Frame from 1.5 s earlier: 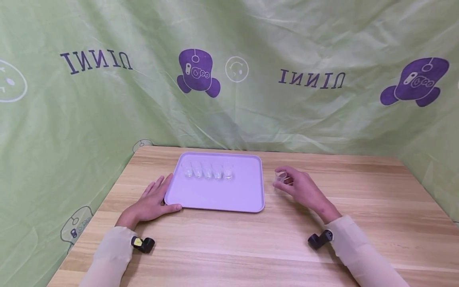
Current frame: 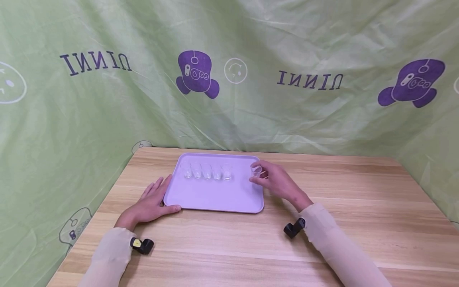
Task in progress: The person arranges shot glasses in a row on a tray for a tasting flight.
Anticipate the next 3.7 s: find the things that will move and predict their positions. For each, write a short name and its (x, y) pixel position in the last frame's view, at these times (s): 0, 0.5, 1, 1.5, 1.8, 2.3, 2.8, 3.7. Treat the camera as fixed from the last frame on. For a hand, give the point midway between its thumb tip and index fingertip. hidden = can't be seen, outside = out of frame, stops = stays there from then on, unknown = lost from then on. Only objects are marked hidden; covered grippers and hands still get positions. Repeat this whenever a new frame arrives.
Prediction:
clear shot glass: (256, 171) (250, 172) (247, 171) (245, 171) (242, 170) (239, 171) stops
right hand: (251, 175) (245, 175) (242, 175) (240, 174) (237, 174) stops

